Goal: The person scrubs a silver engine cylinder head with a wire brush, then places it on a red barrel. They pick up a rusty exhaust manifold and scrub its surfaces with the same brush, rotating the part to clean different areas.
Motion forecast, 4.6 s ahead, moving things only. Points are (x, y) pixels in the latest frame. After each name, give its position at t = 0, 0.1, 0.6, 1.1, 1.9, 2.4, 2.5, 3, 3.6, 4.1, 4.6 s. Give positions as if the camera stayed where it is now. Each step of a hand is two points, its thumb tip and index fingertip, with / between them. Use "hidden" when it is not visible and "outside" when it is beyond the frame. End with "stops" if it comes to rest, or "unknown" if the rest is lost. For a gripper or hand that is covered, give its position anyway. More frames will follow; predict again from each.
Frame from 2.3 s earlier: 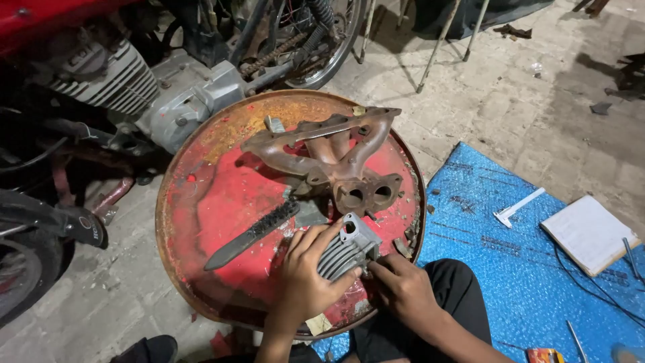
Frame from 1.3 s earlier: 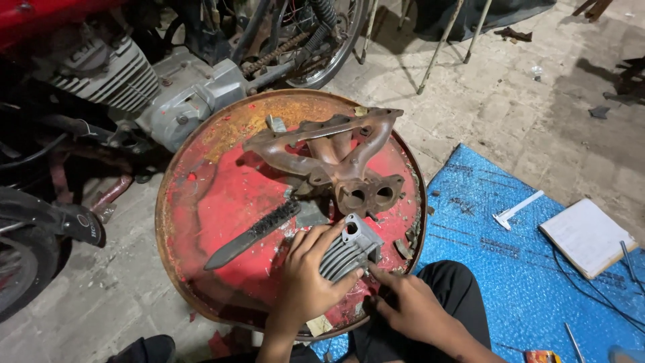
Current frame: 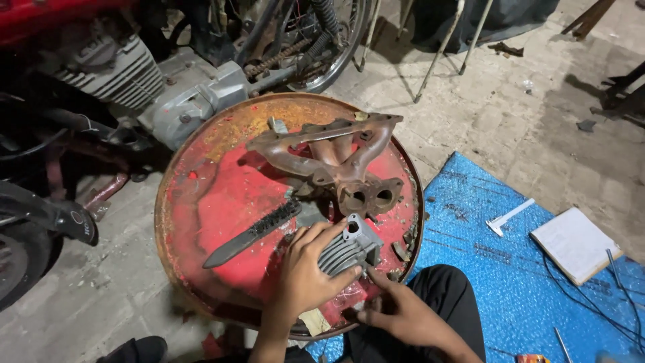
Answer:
left hand: (354, 271)/(346, 224) (354, 272)/(348, 223) (354, 271)/(345, 224) (353, 270)/(344, 223) (346, 258)/(339, 214) (347, 255)/(337, 214) (347, 255)/(337, 215) (350, 256)/(338, 215) (357, 269)/(346, 222) (358, 271)/(346, 221) (362, 273)/(349, 225)
right hand: (362, 319)/(362, 270) (358, 302)/(353, 274) (360, 312)/(364, 268) (362, 309)/(370, 268) (371, 284)/(370, 275) (379, 279)/(382, 273) (371, 276)/(373, 268) (370, 288)/(367, 284) (349, 296)/(344, 283) (355, 298)/(351, 288) (362, 289)/(360, 278)

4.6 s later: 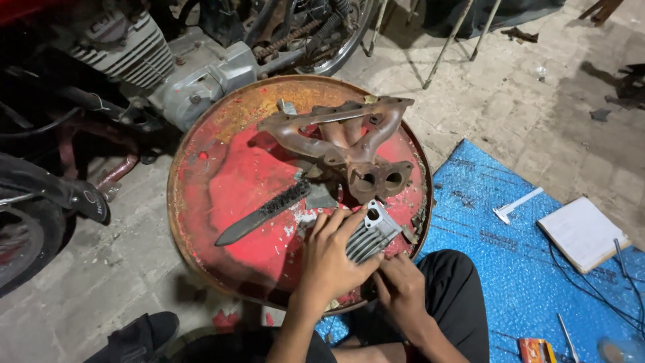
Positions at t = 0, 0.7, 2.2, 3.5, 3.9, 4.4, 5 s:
small piece of sandpaper: hidden (398, 262) (392, 266) (394, 266) (419, 180) (418, 186) (415, 182)
left hand: (376, 256)/(365, 211) (379, 254)/(360, 215) (362, 265)/(337, 226) stops
right hand: (374, 274)/(372, 263) (398, 276)/(398, 268) (393, 288)/(395, 270) (401, 284)/(400, 271) (413, 183)/(421, 172) (409, 185)/(412, 184) (411, 185)/(415, 182)

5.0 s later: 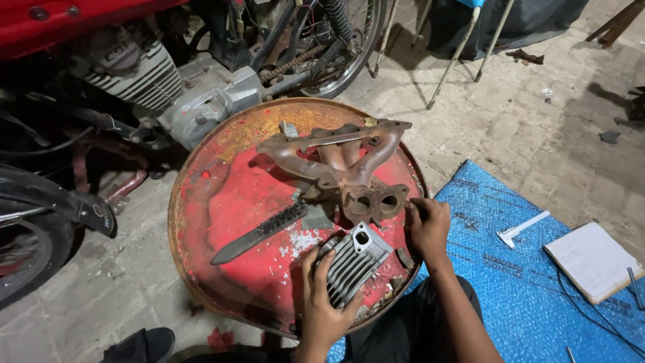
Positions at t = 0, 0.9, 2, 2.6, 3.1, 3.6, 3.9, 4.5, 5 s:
small piece of sandpaper: (411, 205) (414, 209) (377, 280) stops
right hand: (408, 207)/(412, 204) (414, 213)/(413, 208) (381, 285)/(382, 277) (379, 287)/(379, 275) (377, 286)/(379, 274) (379, 286)/(381, 280) (380, 282)/(383, 275) (380, 293)/(380, 286) (382, 289)/(384, 284)

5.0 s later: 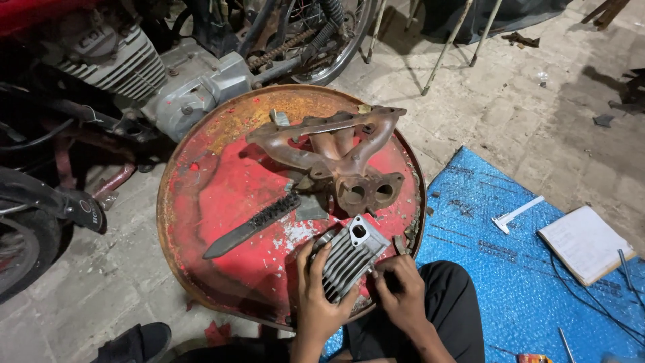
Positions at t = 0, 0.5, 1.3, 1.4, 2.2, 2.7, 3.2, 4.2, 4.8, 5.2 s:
right hand: (376, 277)/(378, 272) (372, 276)/(373, 267) (373, 275)/(373, 268) (372, 275)/(374, 267) (373, 276)/(375, 268) (373, 273)/(375, 265) (373, 268)/(375, 259) (373, 272)/(376, 262) (375, 277)/(374, 267) (378, 276)/(378, 268)

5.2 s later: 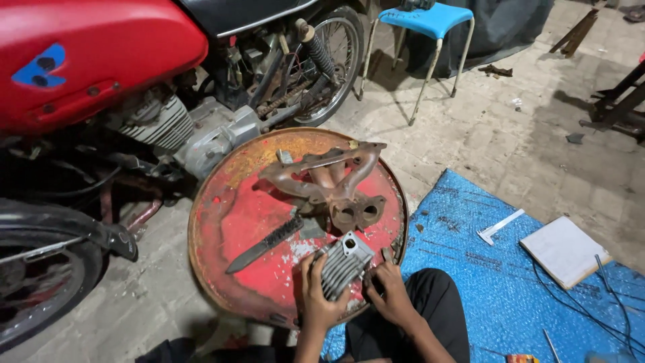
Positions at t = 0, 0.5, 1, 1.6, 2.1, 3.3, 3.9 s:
silver finned engine cylinder: (343, 264) (344, 261) (344, 263) (341, 261) (337, 263) (310, 253) (295, 250)
left hand: (345, 288)/(326, 256) (348, 283)/(328, 253) (347, 286)/(324, 254) (346, 283)/(322, 253) (343, 286)/(318, 253) (299, 257)/(278, 241) (279, 254)/(263, 256)

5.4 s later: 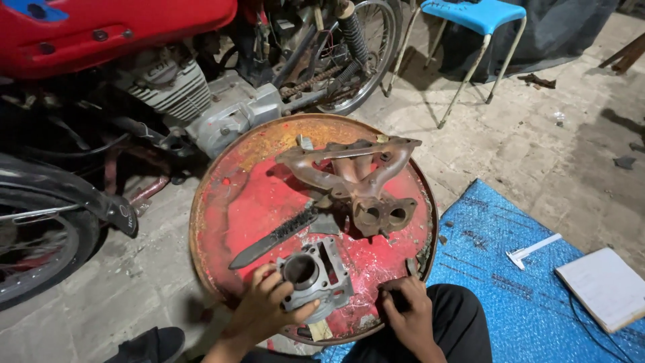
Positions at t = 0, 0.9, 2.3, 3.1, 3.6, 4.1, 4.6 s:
silver finned engine cylinder: (314, 279) (322, 268) (299, 243) stops
small piece of sandpaper: (388, 287) (385, 286) (412, 249) (402, 240) (405, 233) (396, 240) (404, 232)
left hand: (298, 303)/(318, 302) (311, 301)/(308, 294) (377, 231)/(390, 204) (370, 232)/(385, 207) (360, 233)/(384, 211) (370, 232)/(383, 210) (370, 231)/(382, 209)
right hand: (384, 297)/(383, 289) (381, 297)/(381, 287) (411, 256)/(411, 247) (397, 246)/(399, 241) (404, 232)/(401, 235) (394, 245)/(397, 241) (402, 237)/(404, 232)

